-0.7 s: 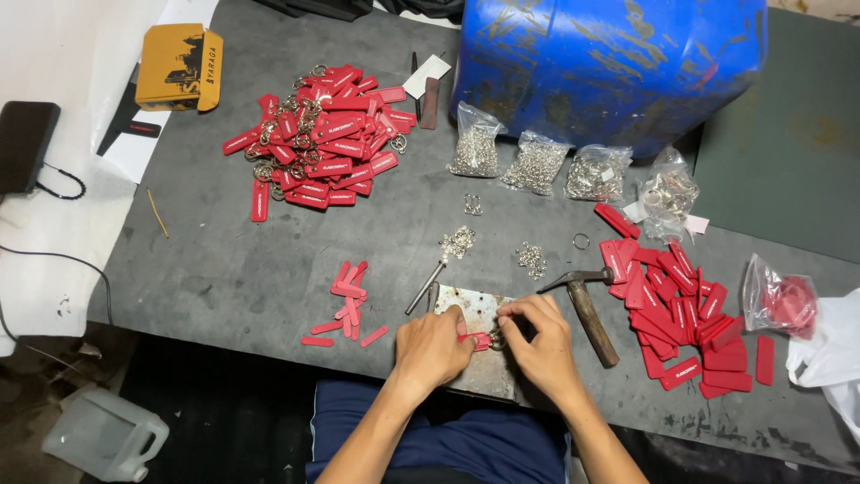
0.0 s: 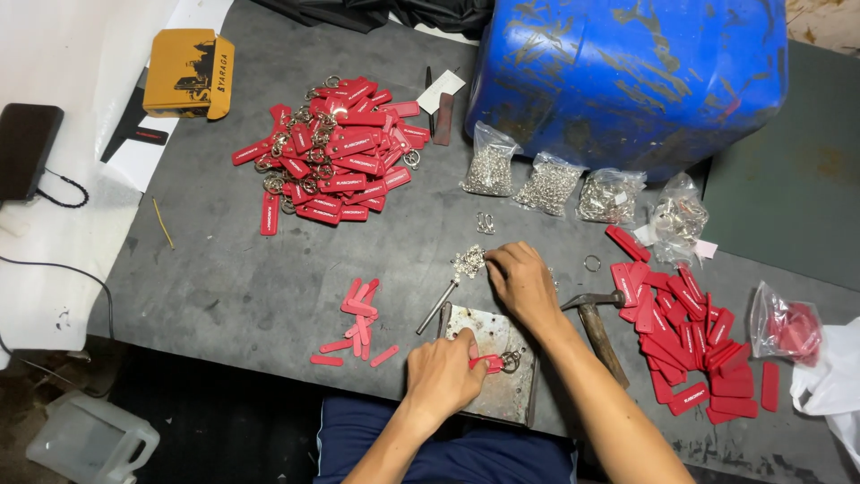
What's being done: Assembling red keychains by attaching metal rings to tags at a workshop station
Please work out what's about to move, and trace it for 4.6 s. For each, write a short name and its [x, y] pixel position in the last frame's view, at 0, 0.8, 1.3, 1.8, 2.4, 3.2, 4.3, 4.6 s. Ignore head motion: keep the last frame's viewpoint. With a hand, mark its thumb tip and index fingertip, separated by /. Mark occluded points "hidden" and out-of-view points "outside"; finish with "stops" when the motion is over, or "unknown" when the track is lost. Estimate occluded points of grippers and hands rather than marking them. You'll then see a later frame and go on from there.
metal punch rod: [435, 308] [435, 308] [435, 308] [435, 308] [435, 308] [435, 308] [451, 309] [474, 338]
left hand: [483, 362]/[468, 353] [483, 362]/[467, 354] [483, 364]/[468, 362] [483, 364]/[468, 363] [482, 366]/[471, 360] [482, 375]/[479, 372] [453, 334]/[449, 316] [487, 343]/[486, 345]
right hand: [487, 264]/[486, 256] [498, 266]/[498, 266] [496, 363]/[499, 362] [493, 366]/[499, 368] [495, 362]/[505, 357] [503, 379]/[505, 371] [490, 369]/[495, 354] [492, 369]/[497, 353]

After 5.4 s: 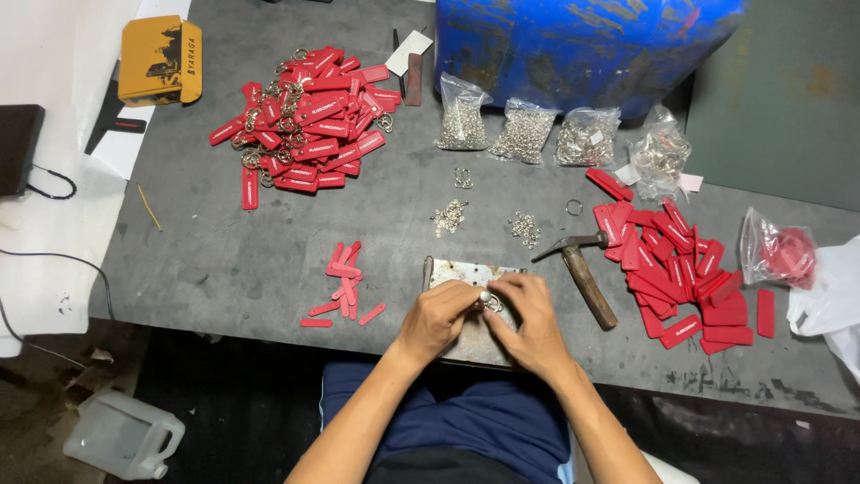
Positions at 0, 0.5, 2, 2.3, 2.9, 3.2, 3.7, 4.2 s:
red keychain tag with metal ring: [484, 304] [482, 304] [476, 305] [478, 312] [486, 321] [486, 328] [462, 313] [400, 279]
metal punch rod: [481, 296] [478, 294] [416, 270] stops
left hand: [473, 297]/[486, 296] [468, 297]/[483, 295] [479, 313]/[471, 288] [477, 316]/[474, 311] [490, 325]/[495, 321] [488, 329]/[490, 328] [461, 308]/[463, 291] [372, 271]/[377, 277]
right hand: [486, 310]/[489, 286] [580, 297]/[595, 292] [488, 317]/[495, 291] [495, 312]/[492, 307] [528, 303]/[512, 289] [509, 321]/[502, 315] [496, 305]/[491, 278] [425, 285]/[425, 294]

